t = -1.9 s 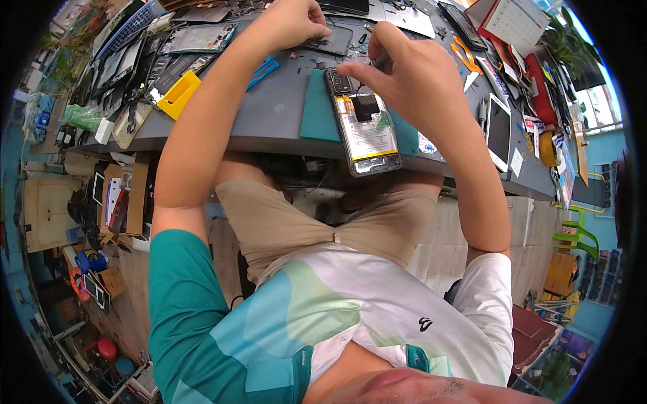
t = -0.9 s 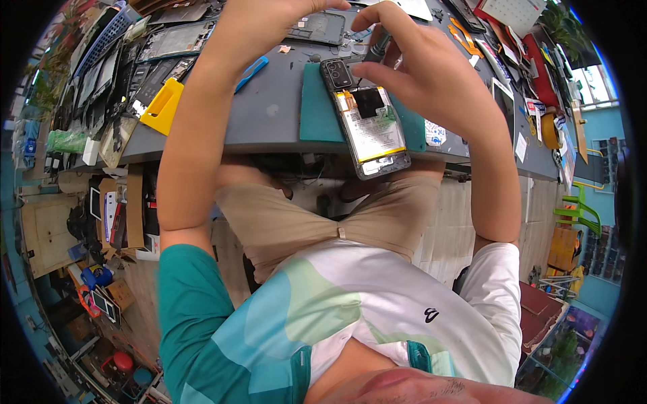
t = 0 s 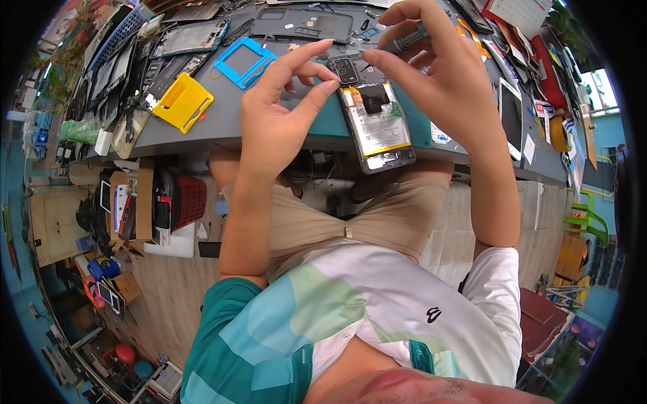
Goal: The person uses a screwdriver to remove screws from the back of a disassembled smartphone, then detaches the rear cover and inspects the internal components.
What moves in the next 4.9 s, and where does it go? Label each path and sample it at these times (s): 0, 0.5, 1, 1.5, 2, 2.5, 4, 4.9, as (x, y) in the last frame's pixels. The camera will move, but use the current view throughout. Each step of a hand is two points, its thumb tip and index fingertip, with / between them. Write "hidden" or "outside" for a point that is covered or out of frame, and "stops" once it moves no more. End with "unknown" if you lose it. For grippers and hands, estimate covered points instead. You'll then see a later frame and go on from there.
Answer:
grey precision screwdriver: (406, 41) (394, 53) (396, 54) (397, 56) (396, 54) (383, 48) (355, 43) (350, 52)
left hand: (331, 88)/(323, 43) (335, 93)/(324, 36) (339, 96)/(322, 36) (338, 95)/(317, 37) (336, 96)/(317, 36) (333, 91)/(313, 35) (303, 79)/(294, 40) (300, 81)/(305, 51)
right hand: (374, 58)/(390, 25) (355, 74)/(363, 31) (356, 74)/(368, 31) (357, 76)/(369, 33) (354, 75)/(366, 33) (352, 70)/(367, 36) (334, 67)/(347, 29) (339, 72)/(358, 37)

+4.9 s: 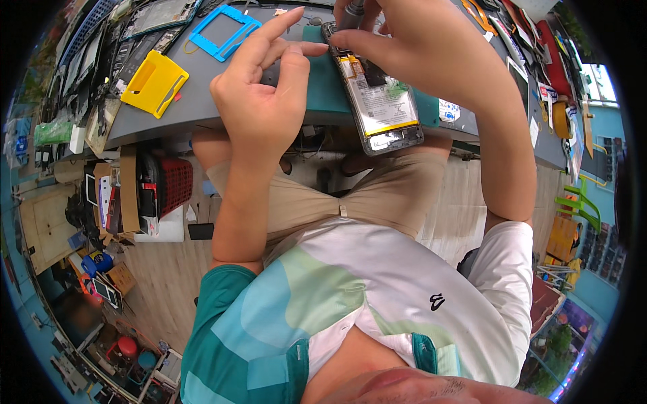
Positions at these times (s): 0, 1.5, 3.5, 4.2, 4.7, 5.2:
grey precision screwdriver: (352, 15) (350, 12) (469, 99) (469, 96) (515, 75) (398, 20)
left hand: (290, 49)/(296, 14) (294, 49)/(299, 22) outside outside (341, 34)/(327, 13) (341, 43)/(325, 1)
right hand: (338, 38)/outside (335, 15)/outside (452, 72)/(461, 69) (450, 70)/(463, 66) (546, 60)/(533, 45) outside

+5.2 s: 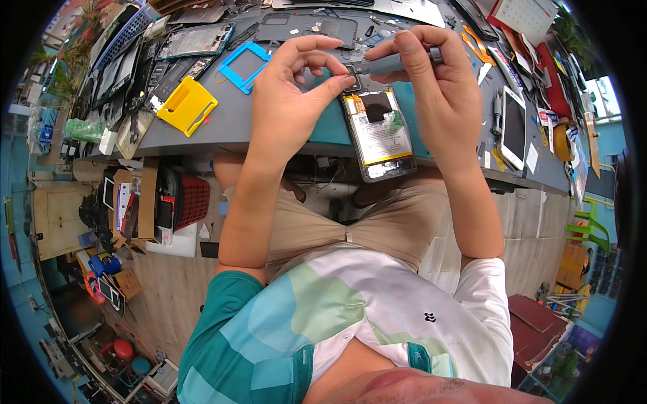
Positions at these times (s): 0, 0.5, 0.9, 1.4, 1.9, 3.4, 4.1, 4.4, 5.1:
grey precision screwdriver: (392, 64) (388, 63) (395, 47) (392, 41) (385, 37) (377, 39) (372, 38) stops
left hand: (348, 83)/(335, 45) (348, 84)/(334, 42) (354, 81)/(340, 37) (345, 80)/(339, 33) (344, 76)/(335, 33) (323, 38)/(321, 28) (321, 43)/(320, 37) (322, 40)/(320, 34) (323, 31)/(318, 30)
right hand: (407, 42)/(396, 38) (398, 43)/(392, 38) (370, 54)/(382, 33) (369, 50)/(382, 33) (365, 49)/(376, 28) (361, 54)/(375, 25) (350, 58)/(372, 18) (355, 58)/(371, 25) (354, 52)/(370, 20)

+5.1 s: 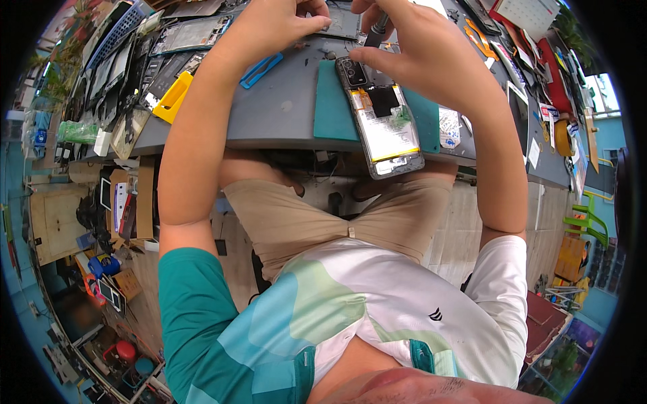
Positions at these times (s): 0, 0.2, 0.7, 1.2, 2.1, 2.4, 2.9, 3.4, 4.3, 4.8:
grey precision screwdriver: (378, 30) (385, 26) (381, 26) (414, 21) (395, 29) (393, 32) (377, 31) (374, 25) stops
left hand: (325, 23)/(319, 22) (326, 18)/(321, 15) (345, 32)/(355, 13) (347, 47)/(368, 1) (341, 44)/outside (333, 43)/(364, 4) (332, 26)/outside (311, 14)/(306, 12) (308, 17)/(301, 15) (304, 4)/(299, 4)
right hand: (360, 45)/(378, 13) (367, 42)/(383, 16) (362, 42)/(379, 15) (379, 31)/outside (379, 46)/(380, 7) (381, 48)/(377, 9) (369, 46)/(378, 20) (347, 48)/(354, 12) (356, 45)/(356, 6) (346, 46)/(351, 6)

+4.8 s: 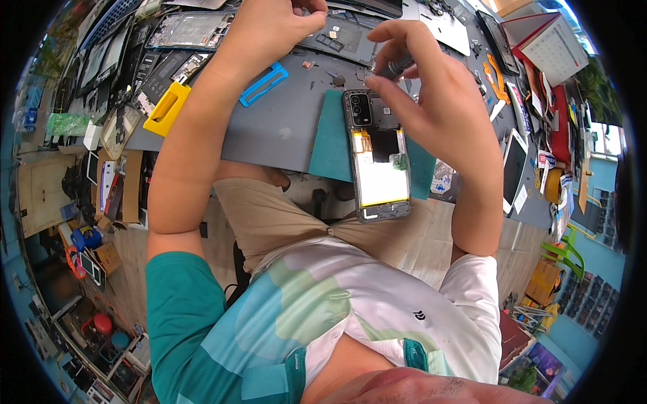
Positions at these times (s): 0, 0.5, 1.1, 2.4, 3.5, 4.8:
grey precision screwdriver: (397, 66) (397, 63) (392, 71) (403, 64) (377, 70) (376, 68)
left hand: (321, 13)/(315, 12) (336, 10)/outside (337, 92)/(335, 56) (344, 99)/(339, 56) (330, 89)/(337, 58) (317, 22)/(309, 17)
right hand: (358, 83)/(375, 39) (366, 72)/(385, 36) (367, 85)/(382, 47) (361, 78)/(383, 43) (352, 85)/(367, 50) (351, 86)/(372, 42)

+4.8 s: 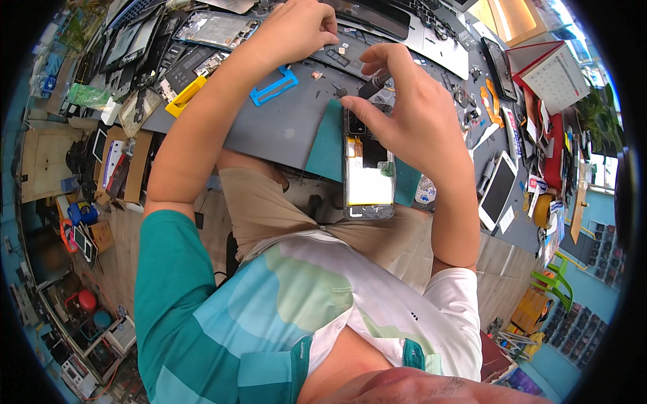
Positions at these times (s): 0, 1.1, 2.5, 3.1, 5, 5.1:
grey precision screwdriver: (374, 84) (378, 78) (391, 85) (381, 92) hidden hidden
left hand: (331, 37)/(324, 31) (325, 18)/(323, 8) (336, 119)/(329, 77) (335, 121)/(324, 76) (320, 108)/(317, 66) (320, 109)/(317, 67)
right hand: (351, 98)/(373, 61) (348, 91)/(371, 58) (352, 97)/(370, 63) (348, 107)/(361, 66) (342, 100)/(370, 77) (337, 96)/(367, 74)

